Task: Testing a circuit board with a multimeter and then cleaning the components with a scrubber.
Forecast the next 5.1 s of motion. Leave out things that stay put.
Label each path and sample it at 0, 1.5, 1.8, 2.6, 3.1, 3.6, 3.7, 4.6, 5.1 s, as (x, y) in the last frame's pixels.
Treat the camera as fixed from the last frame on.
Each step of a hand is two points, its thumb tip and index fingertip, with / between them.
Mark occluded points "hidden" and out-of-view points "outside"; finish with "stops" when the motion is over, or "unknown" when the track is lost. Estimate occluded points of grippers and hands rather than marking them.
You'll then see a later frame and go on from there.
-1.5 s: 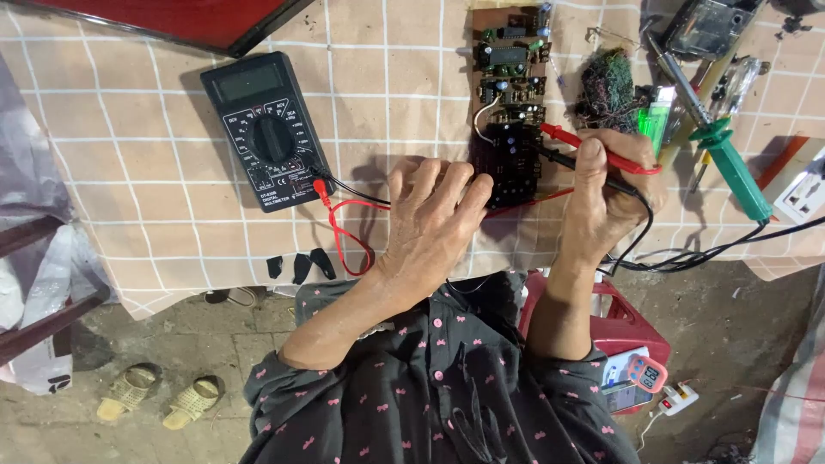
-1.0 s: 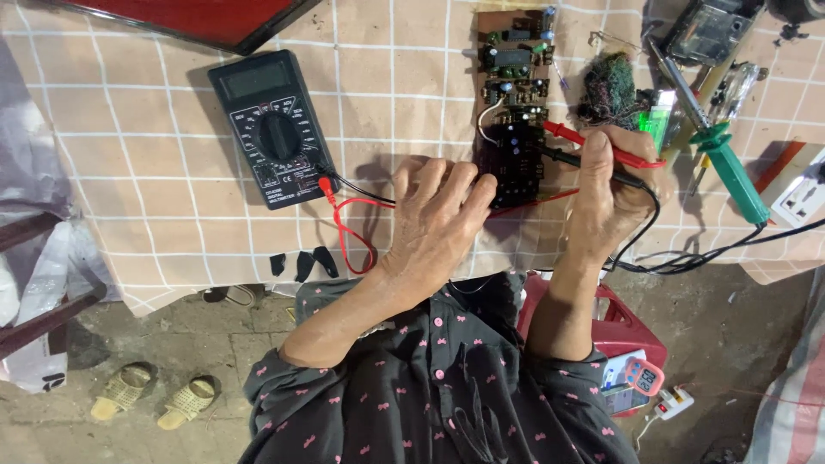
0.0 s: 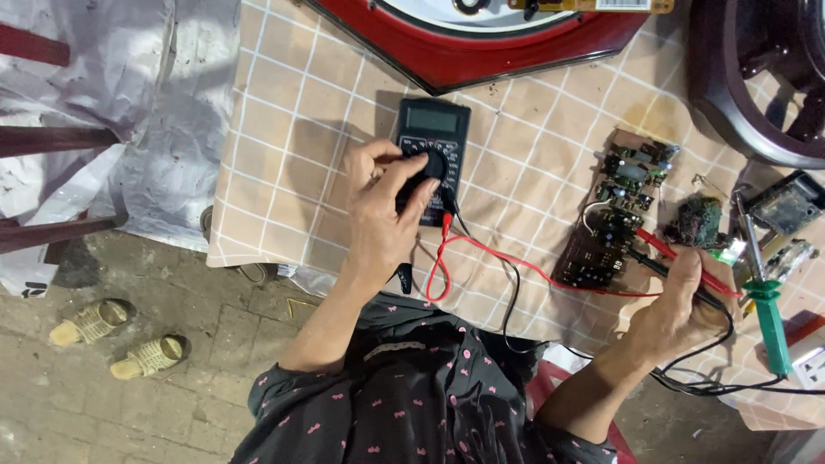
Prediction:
black digital multimeter: (428, 162) (451, 198) stops
left hand: (436, 180)/(424, 158) (445, 196)/(443, 213) (436, 198)/(447, 197) (447, 197)/(445, 207) (448, 194)/(445, 202) (448, 195)/(442, 204) (450, 197)/(443, 204) (454, 201)/(444, 204) (460, 203)/(435, 205)

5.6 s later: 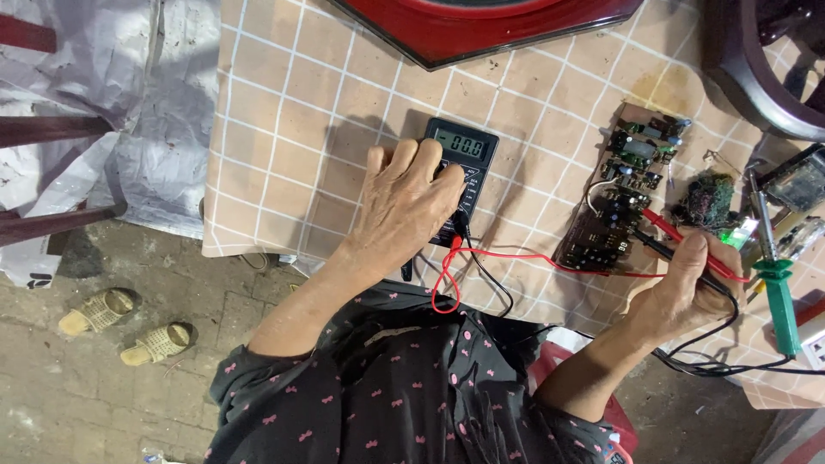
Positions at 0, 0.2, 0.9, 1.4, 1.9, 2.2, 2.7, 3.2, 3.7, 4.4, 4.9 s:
left hand: (434, 172)/(438, 190) (438, 173)/(440, 188) (433, 178)/(437, 191) (436, 175)/(436, 195) (437, 170)/(437, 196) (441, 171)/(439, 195) (443, 172)/(438, 196) (439, 169)/(437, 196) (436, 174)/(437, 195) (440, 175)/(437, 196) (444, 260)/(393, 151)

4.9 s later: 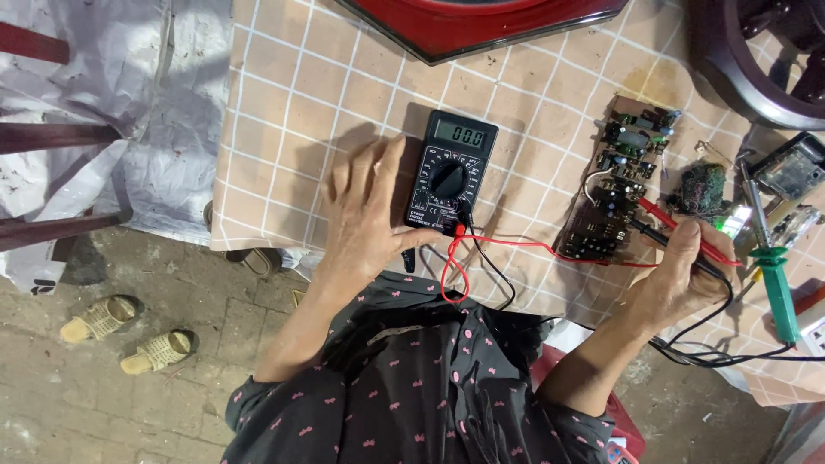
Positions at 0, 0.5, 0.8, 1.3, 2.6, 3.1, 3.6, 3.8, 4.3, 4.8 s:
black digital multimeter: (450, 174) (451, 177) (451, 181) (466, 176) (476, 155) (477, 148) stops
left hand: (446, 247)/(397, 139) (430, 256)/(456, 123) (436, 257)/(459, 129) (450, 243)/(472, 140) (459, 155)/(446, 137) (483, 151)/(464, 146) (447, 134)/(466, 152) (442, 142)/(467, 153) (448, 138)/(464, 159) (449, 136)/(465, 159)

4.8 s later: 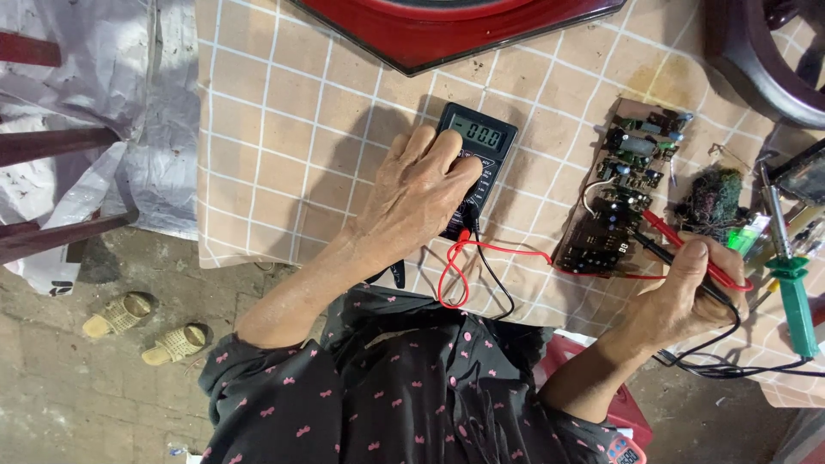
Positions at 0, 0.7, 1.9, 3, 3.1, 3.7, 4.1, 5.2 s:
left hand: (432, 160)/(448, 188) (430, 165)/(448, 189) (470, 192)/(444, 176) (445, 174)/(449, 188) (453, 171)/(446, 189) (460, 172)/(447, 184) (432, 176)/(443, 180) (420, 174)/(440, 187)

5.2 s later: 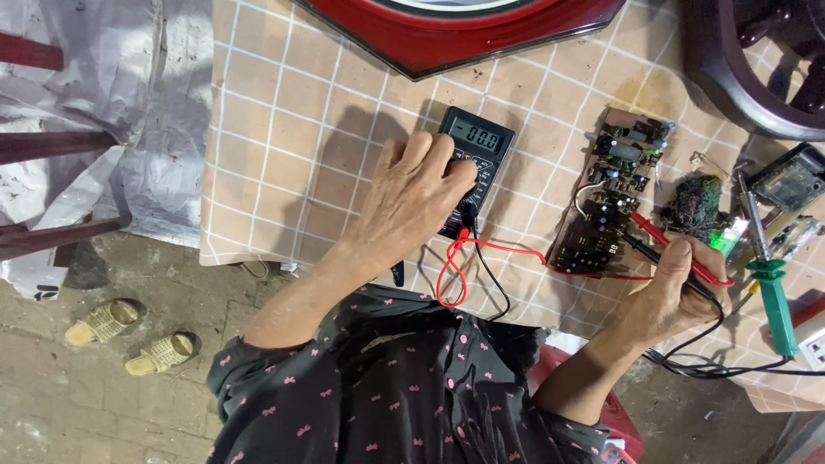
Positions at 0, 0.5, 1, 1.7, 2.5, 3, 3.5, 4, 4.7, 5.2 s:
left hand: (425, 169)/(445, 181) (426, 173)/(450, 181) (434, 172)/(451, 185) (448, 160)/(454, 179) (438, 166)/(452, 183) (445, 167)/(452, 181) (440, 166)/(451, 183) (468, 160)/(452, 182) (459, 175)/(433, 178) (463, 232)/(423, 185)

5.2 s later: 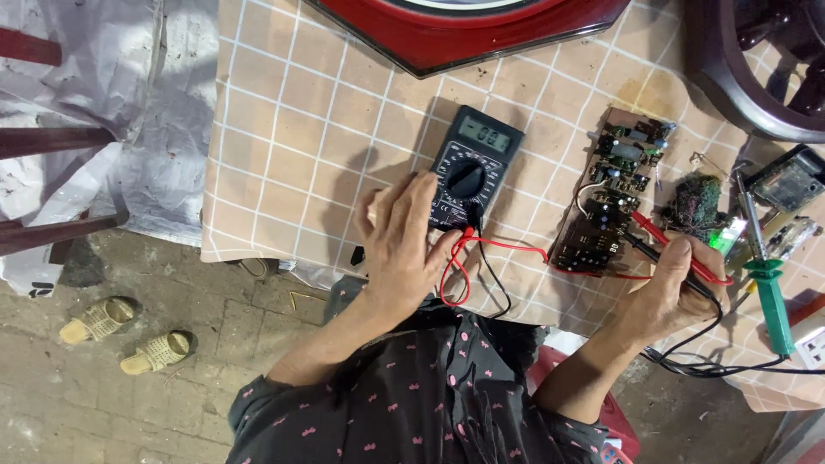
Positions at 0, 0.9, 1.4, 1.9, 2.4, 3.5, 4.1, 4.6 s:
black digital multimeter: (468, 173) (490, 184) (488, 184) (490, 186) (499, 197) stops
left hand: (466, 227)/(428, 179) (479, 237)/(462, 217) (477, 240)/(460, 217) (476, 240)/(461, 217) (467, 243)/(459, 226) (467, 246)/(462, 231) stops

